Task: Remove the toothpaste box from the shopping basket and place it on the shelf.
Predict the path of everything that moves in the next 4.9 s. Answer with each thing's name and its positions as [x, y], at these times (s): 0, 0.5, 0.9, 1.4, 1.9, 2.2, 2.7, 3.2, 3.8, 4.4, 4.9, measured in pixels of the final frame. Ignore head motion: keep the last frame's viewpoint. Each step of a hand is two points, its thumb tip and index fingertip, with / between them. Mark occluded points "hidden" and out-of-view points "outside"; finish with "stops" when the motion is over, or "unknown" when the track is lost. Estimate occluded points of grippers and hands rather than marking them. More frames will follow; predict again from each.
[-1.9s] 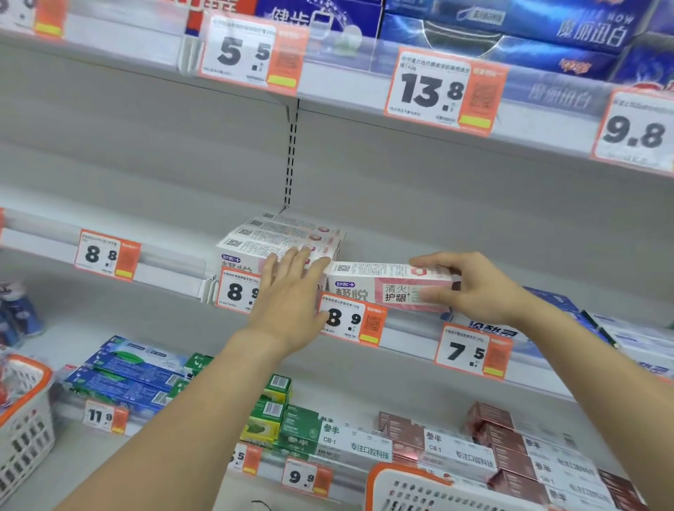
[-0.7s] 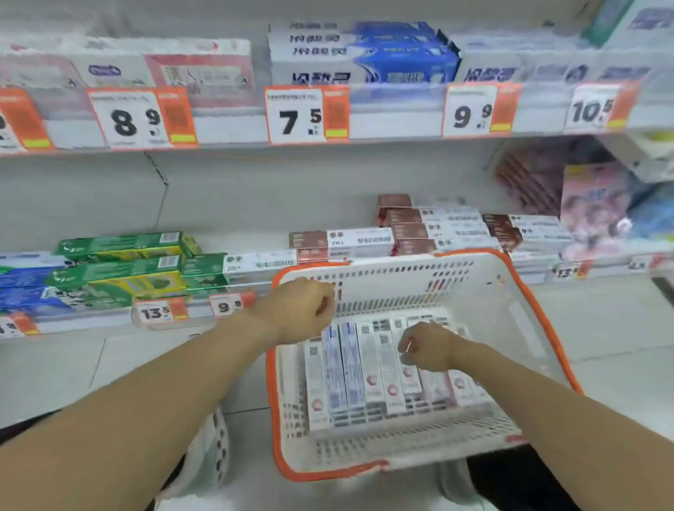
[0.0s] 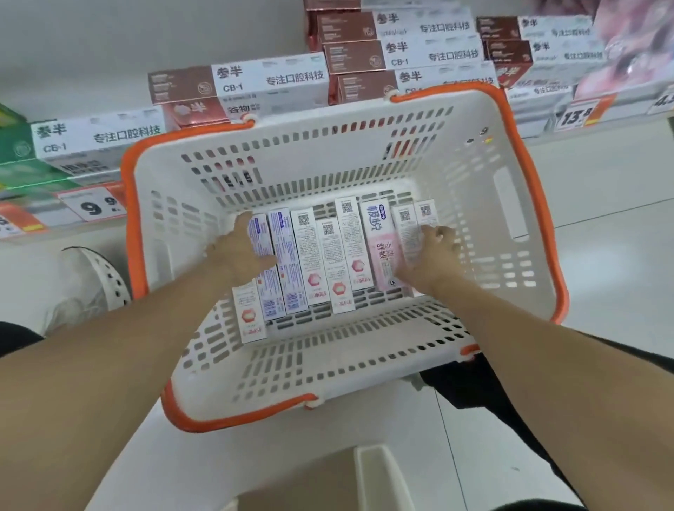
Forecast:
pink and white gum-care toothpaste box: [245, 295] [242, 304] [247, 314] [215, 229] hidden hidden outside [205, 154] [166, 174] [37, 164] hidden
pink and white gum-care toothpaste box: [409, 240] [406, 244] [427, 271] [397, 139] hidden hidden [283, 152] [354, 65] [291, 40] outside hidden
left hand: [277, 260]/[249, 213] [247, 273]/[248, 242] [268, 297]/[233, 272] [161, 251]/[168, 154] unknown
right hand: [398, 268]/[421, 232] [406, 279]/[416, 237] [410, 278]/[426, 256] [404, 125]/[391, 125] [297, 44]/outside [107, 73]/outside [254, 140]/[251, 139] [299, 51]/[282, 68] [269, 154]/[224, 86] [195, 31]/[190, 23] unknown

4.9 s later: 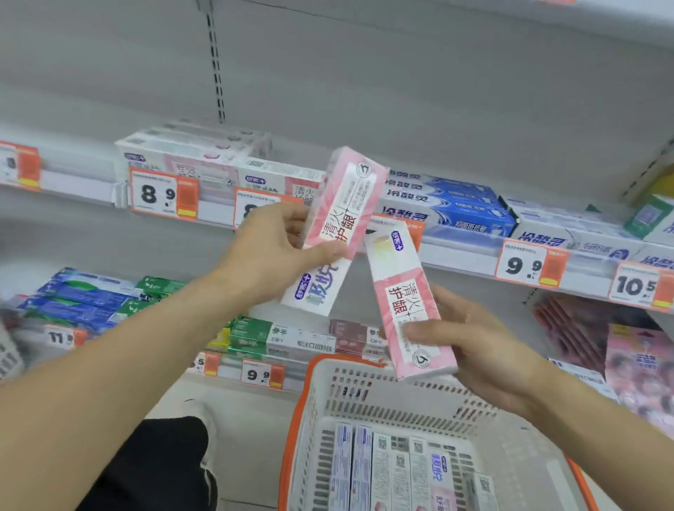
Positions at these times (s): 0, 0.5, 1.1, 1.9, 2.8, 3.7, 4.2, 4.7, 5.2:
pink and white gum-care toothpaste box: [336, 231] [241, 214] [227, 184] [239, 136] [233, 125] hidden hidden hidden hidden
pink and white gum-care toothpaste box: [409, 302] [285, 111] [226, 114] [226, 96] stops
pink and white sensitive toothpaste box: [482, 493] [482, 493] [482, 493] [482, 493] [482, 493] [482, 493] outside [469, 496] [474, 491]
pink and white sensitive toothpaste box: [443, 483] [443, 483] [443, 483] [443, 483] [443, 483] [443, 483] [443, 483] [443, 483] [446, 505]
left hand: [351, 253]/[333, 221] [206, 213]/[211, 168] [176, 173]/[181, 126] [171, 129]/[163, 112] [157, 88]/[162, 91] outside/[402, 466] [431, 509]/[437, 477] [435, 481]/[429, 430] [439, 499]/[428, 465]
right hand: [403, 344]/[391, 297] [283, 125]/[297, 95] [242, 78]/[231, 78] [241, 113]/[241, 103] [263, 121]/[252, 99] outside/[448, 504] outside outside outside/[456, 504]

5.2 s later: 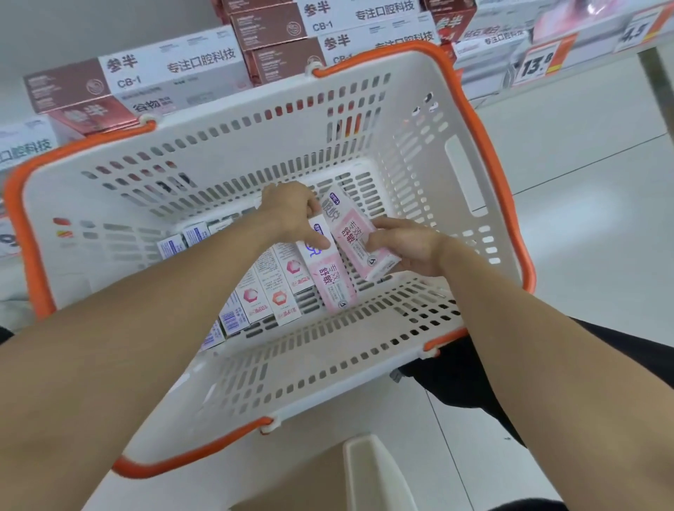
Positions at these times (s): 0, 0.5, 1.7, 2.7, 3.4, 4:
pink and white sensitive toothpaste box: [356, 232] [218, 168] hidden hidden hidden hidden
pink and white sensitive toothpaste box: [324, 263] [42, 331] hidden hidden hidden hidden
left hand: [333, 245]/[317, 215] [113, 196]/[101, 157] unknown
right hand: [364, 254]/[356, 237] [266, 219]/[224, 181] unknown

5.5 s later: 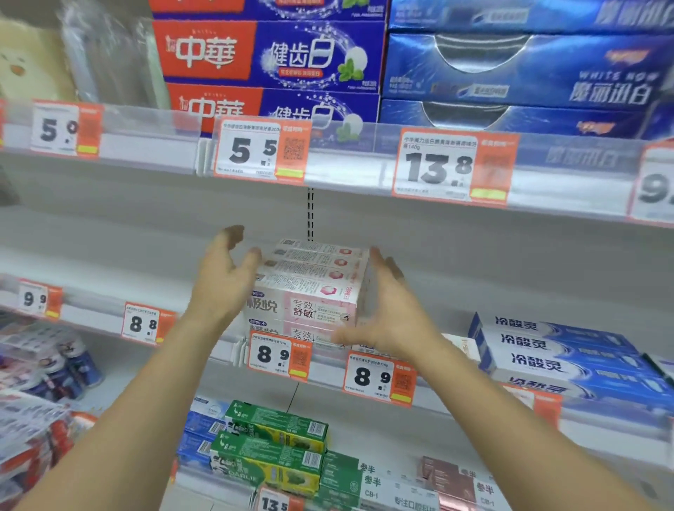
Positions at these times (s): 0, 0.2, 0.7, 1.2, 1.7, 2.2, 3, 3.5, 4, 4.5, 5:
pink and white sensitive toothpaste box: hidden hidden outside outside outside outside outside outside outside outside [403, 281]
white and blue toothpaste box: hidden hidden outside outside outside outside outside outside [497, 500] [441, 424] [284, 357]
left hand: [256, 247]/[246, 228] [358, 332]/[361, 339] outside outside outside outside outside outside outside outside/[477, 459] [306, 372]/[307, 380]
right hand: [329, 336]/[369, 247] [434, 407]/[435, 389] outside outside outside outside outside outside outside outside [439, 296]/[437, 280]

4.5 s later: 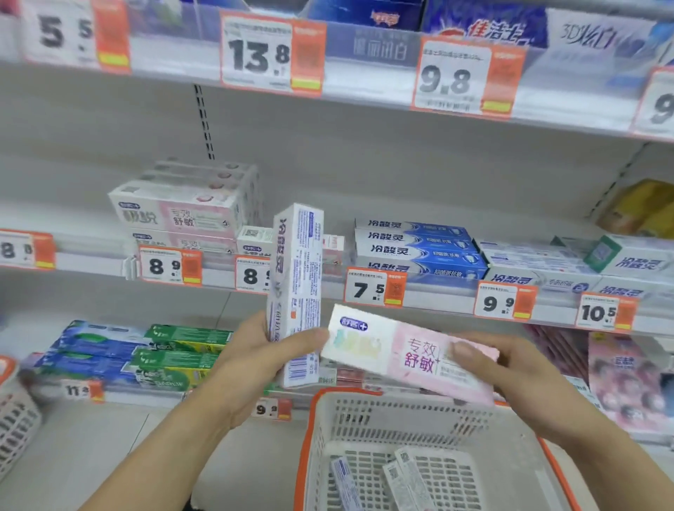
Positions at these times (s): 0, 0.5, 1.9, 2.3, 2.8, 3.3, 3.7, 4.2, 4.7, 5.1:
pink and white sensitive toothpaste box: [411, 355] [260, 177] [171, 176] stops
white and blue toothpaste box: [297, 295] [159, 257] [246, 251] [391, 301] [495, 241] [500, 228] [508, 232] [511, 236] stops
left hand: [329, 341]/[319, 313] [166, 259]/[173, 268] [271, 260]/[271, 248] [366, 298]/[356, 283] [476, 252]/[470, 232] [497, 228]/[485, 213] [504, 230]/[499, 218] [514, 240]/[502, 222] [517, 247]/[512, 231] [556, 246]/[558, 235]
right hand: [446, 344]/[427, 342] [285, 188]/[290, 177] [297, 284]/[291, 257] [466, 295]/[444, 288] [580, 233]/[573, 224] [610, 267]/[631, 244] [616, 267]/[637, 240] [618, 266]/[637, 238] [619, 267]/[638, 239] [661, 262]/[667, 247]

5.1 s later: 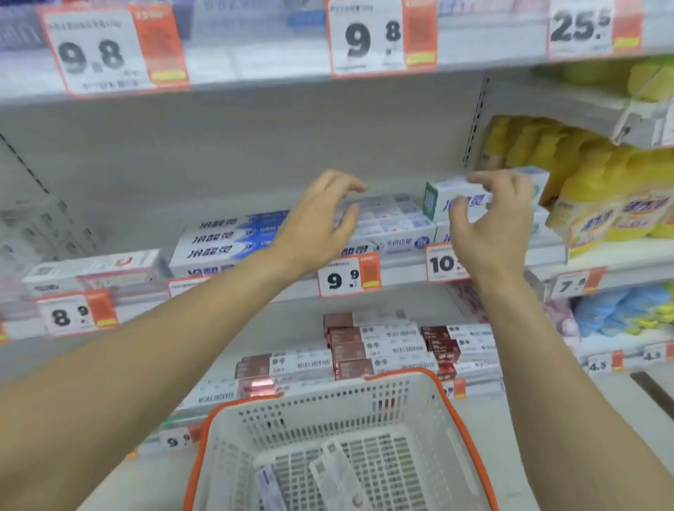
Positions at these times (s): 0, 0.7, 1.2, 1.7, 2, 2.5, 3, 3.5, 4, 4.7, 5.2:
white and blue toothpaste box: [270, 491] outside outside [268, 501] [230, 462] [187, 434] [153, 389] [94, 377] [102, 374] [128, 380] [280, 271]
pink and white gum-care toothpaste box: [326, 485] [326, 485] [332, 497] outside [334, 463] [293, 424] [254, 388] [127, 219] [100, 241] [102, 249] [102, 249]
left hand: [354, 207]/[361, 194] outside/[291, 510] outside/[298, 502] [282, 465]/[287, 485] [242, 462]/[252, 446] [184, 450]/[226, 414] [149, 401]/[168, 369] [71, 369]/[78, 340] [78, 363]/[79, 342] [111, 380]/[123, 344] [214, 295]/[214, 270]
right hand: [463, 198]/[468, 180] outside outside [361, 497]/[374, 491] [353, 429]/[360, 430] [331, 381]/[316, 389] [285, 362]/[289, 345] [153, 210]/[163, 195] [122, 228]/[118, 208] [111, 326]/[106, 294] [308, 242]/[309, 225]

